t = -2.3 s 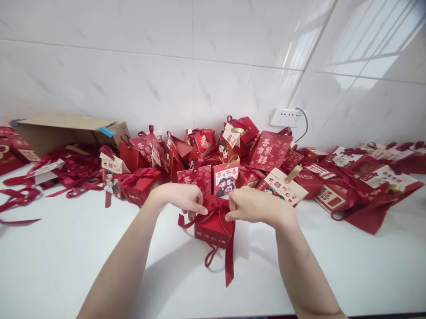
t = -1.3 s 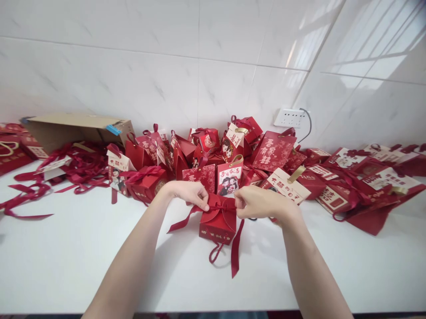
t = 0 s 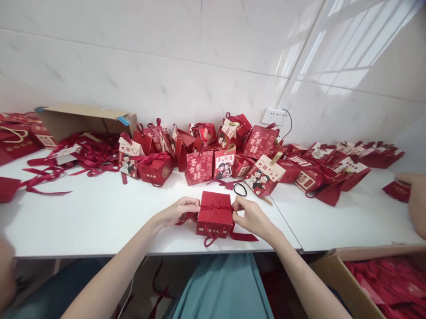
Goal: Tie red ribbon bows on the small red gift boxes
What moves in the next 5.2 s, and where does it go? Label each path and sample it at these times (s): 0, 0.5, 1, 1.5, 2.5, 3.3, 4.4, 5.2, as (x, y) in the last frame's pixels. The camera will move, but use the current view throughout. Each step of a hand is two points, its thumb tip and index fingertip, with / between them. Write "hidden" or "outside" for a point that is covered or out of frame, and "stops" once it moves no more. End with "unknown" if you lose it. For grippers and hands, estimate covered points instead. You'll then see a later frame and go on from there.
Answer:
small square red gift box with ribbon: (215, 214) (212, 218) (215, 218) (218, 216) (221, 226) (222, 227) (222, 228) (220, 221)
left hand: (202, 209)/(193, 213) (200, 214)/(187, 219) (203, 214)/(190, 218) (205, 211)/(194, 218) (204, 222)/(194, 233) (204, 225)/(187, 230) (209, 227)/(188, 230) (205, 219)/(192, 229)
right hand: (235, 214)/(237, 213) (255, 201)/(256, 205) (231, 205)/(236, 212) (237, 210)/(242, 218) (239, 218)/(240, 228) (240, 220)/(246, 232) (236, 217)/(240, 230) (245, 216)/(251, 227)

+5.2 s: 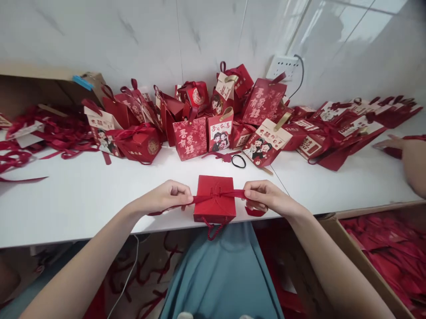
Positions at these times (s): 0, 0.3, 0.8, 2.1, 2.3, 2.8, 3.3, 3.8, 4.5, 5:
small square red gift box with ribbon: (214, 199) (215, 207) stops
left hand: (197, 198)/(184, 209) (205, 193)/(192, 202) (195, 197)/(192, 199) (216, 181)/(217, 182) (219, 186)/(220, 186) (209, 180)/(208, 183) (214, 196)/(216, 194) (217, 188)/(218, 198) (216, 186)/(222, 196) (213, 184)/(217, 196)
right hand: (243, 192)/(250, 202) (222, 193)/(220, 198) (215, 189)/(210, 189) (214, 192)/(219, 183) (214, 192)/(218, 184) (217, 189)/(222, 188) (221, 190)/(223, 190) (222, 186)/(225, 187) (220, 197)/(220, 196) (223, 195)/(223, 197)

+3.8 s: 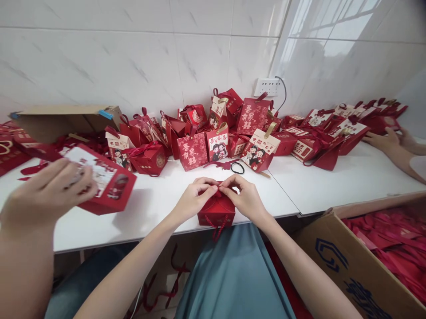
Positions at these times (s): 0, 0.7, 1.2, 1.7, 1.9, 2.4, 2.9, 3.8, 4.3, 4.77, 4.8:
left hand: (217, 188)/(220, 198) (216, 186)/(223, 195) (213, 184)/(218, 196) (209, 190)/(208, 196) (211, 196)/(211, 202) (210, 197)/(212, 201) (207, 193)/(204, 201) (206, 199)/(218, 196) (208, 199)/(223, 198) stops
right hand: (222, 187)/(224, 188) (221, 195)/(220, 195) (223, 194)/(224, 196) (242, 190)/(234, 195) (243, 191)/(235, 196) (231, 194)/(238, 208) (231, 195)/(237, 206) (206, 184)/(208, 184) (234, 193)/(235, 209) (223, 174)/(226, 175) (222, 174)/(224, 176)

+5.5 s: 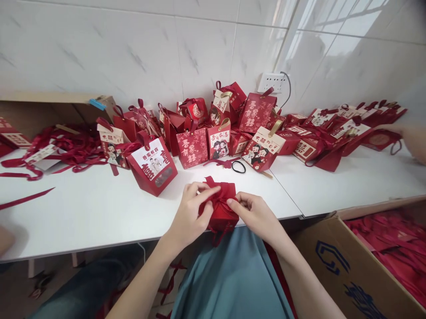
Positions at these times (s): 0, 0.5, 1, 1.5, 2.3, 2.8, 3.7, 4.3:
left hand: (208, 201)/(219, 191) (207, 198)/(197, 209) (206, 198)/(196, 208) (206, 199)/(215, 203) (205, 202)/(223, 199) (205, 202)/(222, 199) (203, 197)/(195, 211) (190, 187)/(197, 190)
right hand: (226, 199)/(235, 212) (233, 198)/(241, 210) (238, 200)/(247, 209) (209, 184)/(208, 183) (208, 178)/(213, 181) (221, 177)/(223, 182) (235, 195)/(244, 211) (232, 216)/(239, 204)

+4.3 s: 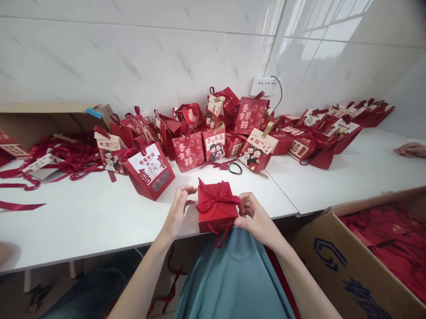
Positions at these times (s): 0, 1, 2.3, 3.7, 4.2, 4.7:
small square red gift box with ribbon: (216, 206) (235, 204) outside outside hidden outside
left hand: (187, 190)/(194, 192) (233, 201)/(223, 179) outside outside unknown
right hand: (228, 216)/(235, 204) (244, 224)/(240, 171) unknown

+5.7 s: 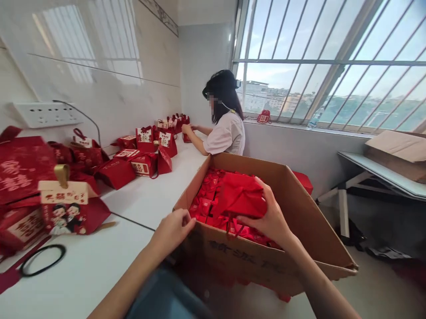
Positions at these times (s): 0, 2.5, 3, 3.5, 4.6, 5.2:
small square red gift box with ribbon: (241, 196) (257, 193) hidden hidden hidden hidden
right hand: (239, 214)/(256, 177) (255, 194)/(256, 192) unknown

